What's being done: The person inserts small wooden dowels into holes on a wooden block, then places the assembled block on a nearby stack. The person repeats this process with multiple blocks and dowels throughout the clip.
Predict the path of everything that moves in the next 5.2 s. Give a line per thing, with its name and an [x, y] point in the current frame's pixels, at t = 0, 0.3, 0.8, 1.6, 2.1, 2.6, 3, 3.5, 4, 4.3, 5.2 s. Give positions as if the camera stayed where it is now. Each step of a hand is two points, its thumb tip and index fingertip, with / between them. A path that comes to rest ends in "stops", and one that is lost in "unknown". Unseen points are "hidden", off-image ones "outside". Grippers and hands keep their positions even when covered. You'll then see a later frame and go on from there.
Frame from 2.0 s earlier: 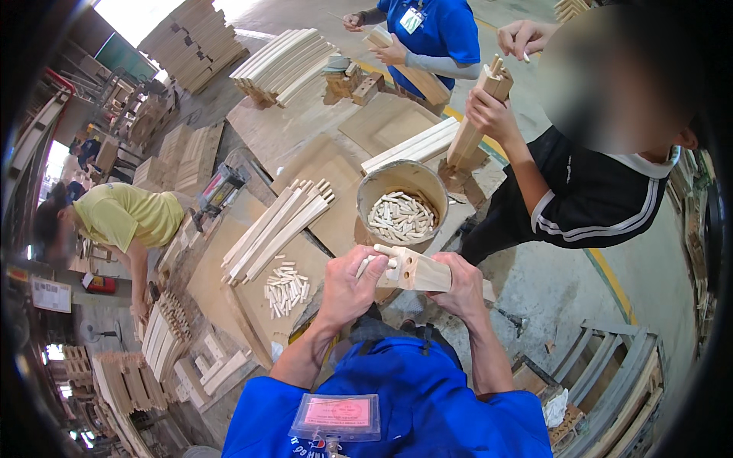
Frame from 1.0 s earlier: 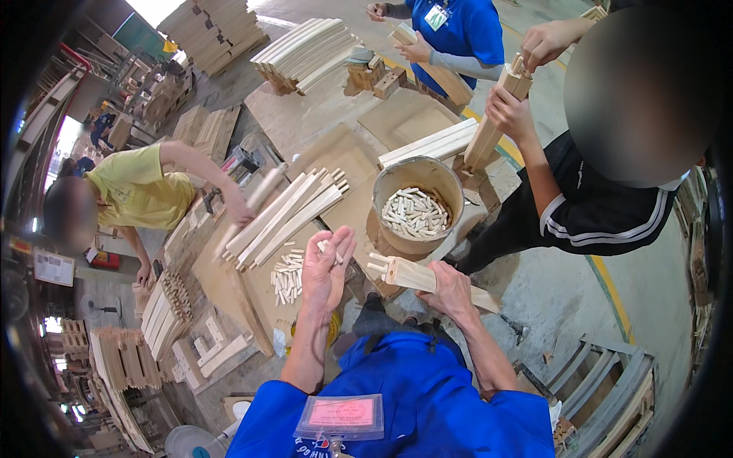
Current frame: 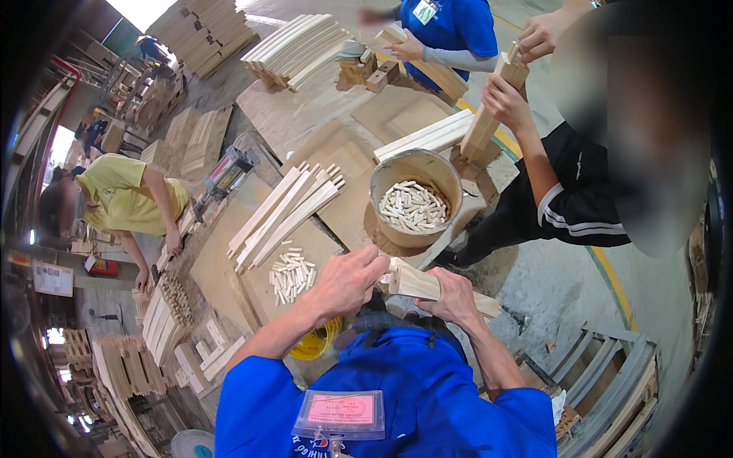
bundle of curved wooden slats: [423, 285] [418, 285] [406, 284] [412, 269] [412, 266] [385, 262] [282, 215] [320, 211] [267, 160] [271, 194] hidden
handful of small wooden dowels: hidden hidden hidden [371, 269] [357, 259] [321, 255] hidden hidden hidden hidden hidden
left hand: [374, 279]/[380, 267] [371, 282]/[373, 273] [361, 276]/[368, 261] [372, 270]/[373, 260] [368, 260]/[369, 260] [337, 254]/[337, 252] [298, 281]/[249, 255] [335, 210]/[317, 196] [270, 177]/[262, 164] [275, 204]/[268, 193] [395, 162]/[393, 159]
right hand: [421, 301]/[426, 279] [420, 296]/[425, 277] [406, 301]/[411, 275] [405, 285]/[416, 261] [406, 278]/[417, 255] [376, 273]/[387, 246] [255, 196]/[256, 188] [354, 201]/[319, 205] [419, 260]/[410, 267] [430, 293]/[421, 298] [444, 328]/[442, 331]

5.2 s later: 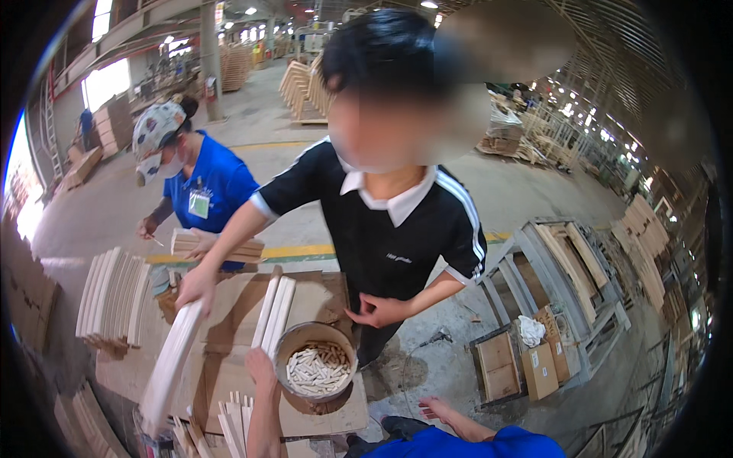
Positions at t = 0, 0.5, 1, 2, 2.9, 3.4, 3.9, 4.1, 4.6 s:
pair of curved wooden slats: [268, 321] [295, 433] [388, 439] [398, 357] [399, 387] [392, 390] [377, 375] [383, 376] [372, 384]
handful of small wooden dowels: hidden hidden hidden [321, 357] [373, 399] [358, 406] [339, 402] [356, 397] [334, 403]
left hand: [266, 350]/[263, 349] outside [302, 442]/[289, 432] [320, 354]/[325, 350] [377, 402]/[373, 401] [375, 398]/[369, 393] [347, 401]/[341, 396] [358, 396]/[356, 396] [345, 394]/[337, 388]
right hand: [418, 399]/[419, 402] outside [397, 455]/[365, 443] [406, 379]/[391, 355] [411, 397]/[383, 381] [404, 398]/[377, 384] [395, 387]/[370, 375] [397, 387]/[376, 375] [389, 389]/[367, 368]

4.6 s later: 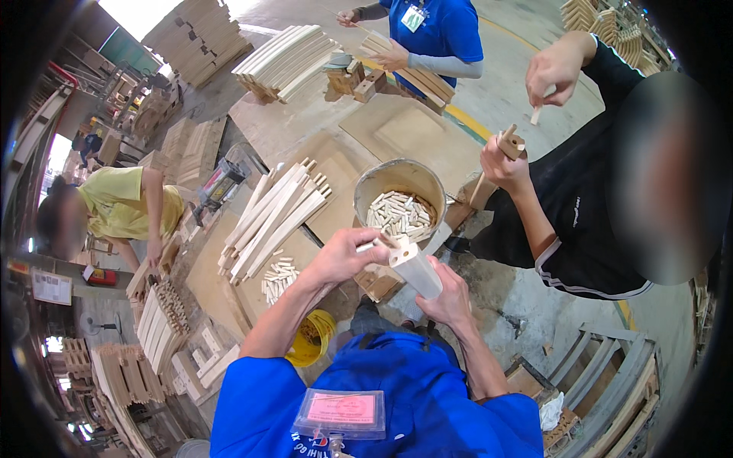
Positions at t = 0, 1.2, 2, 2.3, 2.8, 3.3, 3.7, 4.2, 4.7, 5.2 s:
pair of curved wooden slats: [418, 273] [420, 286] [408, 287] [434, 289] [457, 280] [423, 267] [387, 273] [234, 239] [322, 238] [456, 302]
small wooden dowel: hidden hidden hidden hidden hidden [384, 248] [345, 258] hidden hidden hidden
left hand: [383, 248]/[387, 238] [391, 265]/[381, 269] [389, 269]/[384, 266] [426, 246]/[421, 228] [421, 207]/[422, 204] [389, 247]/[389, 243] [345, 262]/[347, 249] [275, 307]/[205, 269] [349, 241]/[327, 221] [393, 261]/[409, 240]
right hand: [424, 293]/[430, 256] [426, 297]/[433, 264] [418, 302]/[421, 270] [433, 306]/[443, 272] [446, 299]/[461, 265] [421, 285]/[434, 245] [389, 290]/[394, 249] [228, 208]/[220, 209] [358, 237]/[338, 243] [414, 314]/[436, 267]

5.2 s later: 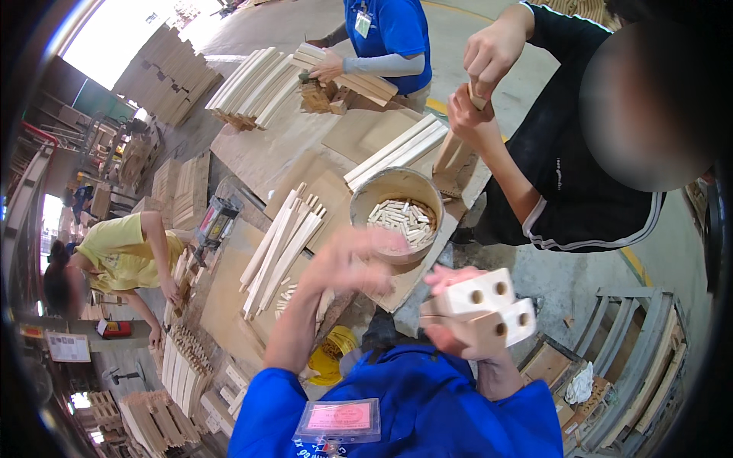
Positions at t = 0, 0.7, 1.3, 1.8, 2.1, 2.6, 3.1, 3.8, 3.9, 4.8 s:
pair of curved wooden slats: [470, 313] [454, 281] [435, 273] [430, 280] [421, 285] [399, 302] stops
handful of small wooden dowels: hidden hidden [372, 202] [400, 254] [399, 267] [384, 259] [357, 272] [358, 280] [364, 283] [305, 299]
left hand: [398, 280]/[410, 254] [398, 211]/[397, 215] [378, 181]/[379, 175] [406, 258]/[404, 249] [399, 271]/[395, 263] [385, 266]/[382, 259] [360, 275]/[354, 267] [355, 281]/[353, 273] [361, 286]/[359, 280] [275, 268]/[302, 261]
right hand: [429, 331]/[442, 282] [435, 301]/[448, 268] [425, 294]/[431, 258] [428, 298]/[429, 265] [427, 304]/[423, 267] [409, 317]/[401, 282] [408, 317]/[400, 278] [412, 312]/[403, 275] [411, 313]/[402, 276] [408, 317]/[396, 280]

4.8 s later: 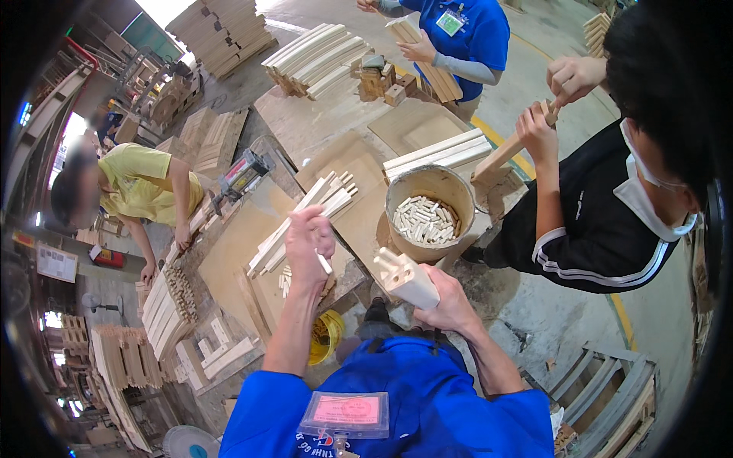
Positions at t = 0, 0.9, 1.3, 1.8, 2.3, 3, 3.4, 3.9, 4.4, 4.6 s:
pair of curved wooden slats: [415, 285] [429, 282] [435, 279] [438, 279] [478, 289] [438, 279] [421, 284] [375, 280] [264, 282] [271, 256]
handful of small wooden dowels: [324, 263] [397, 272] [395, 262] hidden hidden hidden hidden hidden hidden hidden
small wooden dowel: hidden hidden hidden hidden hidden [429, 259] [393, 274] hidden hidden hidden
left hand: [305, 225]/[331, 226] [400, 269]/[399, 269] [403, 264]/[400, 262] [429, 263]/[427, 258] [439, 220]/[439, 216] [420, 264]/[427, 254] [388, 274]/[390, 265] [329, 278]/[332, 258] [295, 307]/[212, 266] [306, 243]/[235, 195]
right hand: [417, 307]/[415, 268] [431, 301]/[439, 265] [437, 291]/[448, 259] [442, 296]/[456, 264] [464, 298]/[482, 271] [436, 299]/[445, 264] [419, 298]/[421, 262] [372, 297]/[366, 257] [295, 208]/[272, 207] [335, 192]/[291, 201]

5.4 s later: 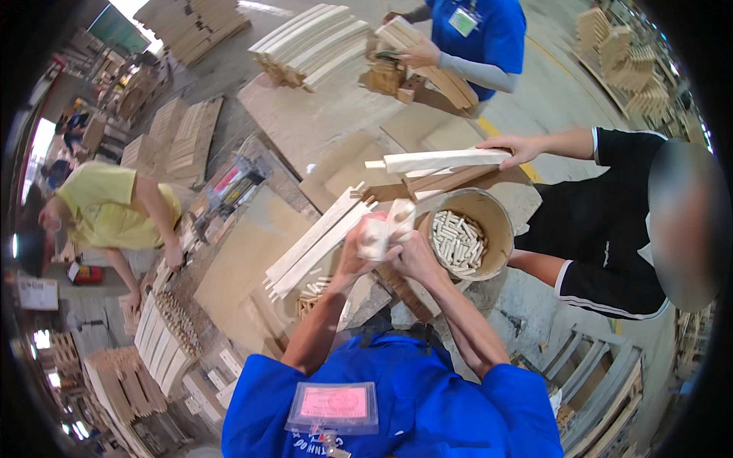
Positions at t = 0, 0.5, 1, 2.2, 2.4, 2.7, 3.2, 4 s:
pair of curved wooden slats: [386, 238] [247, 239] [289, 276] hidden hidden hidden hidden hidden
pair of curved wooden slats: [435, 175] [435, 175] [435, 175] [455, 164] [459, 164] [462, 156] [432, 177] [569, 352]
left hand: [397, 248]/[389, 219] [273, 269]/[255, 253] [302, 284]/[289, 272] [430, 185]/[429, 163] [440, 193]/[438, 168] [441, 186]/[444, 162] [413, 198]/[412, 191] [443, 283]/[445, 261]
right hand: [388, 251]/[386, 223] [382, 316]/[386, 276] [402, 324]/[412, 294] [435, 338]/[454, 320] [435, 334]/[454, 317] [431, 326]/[449, 307] [415, 319]/[428, 291] [531, 365]/[557, 327]

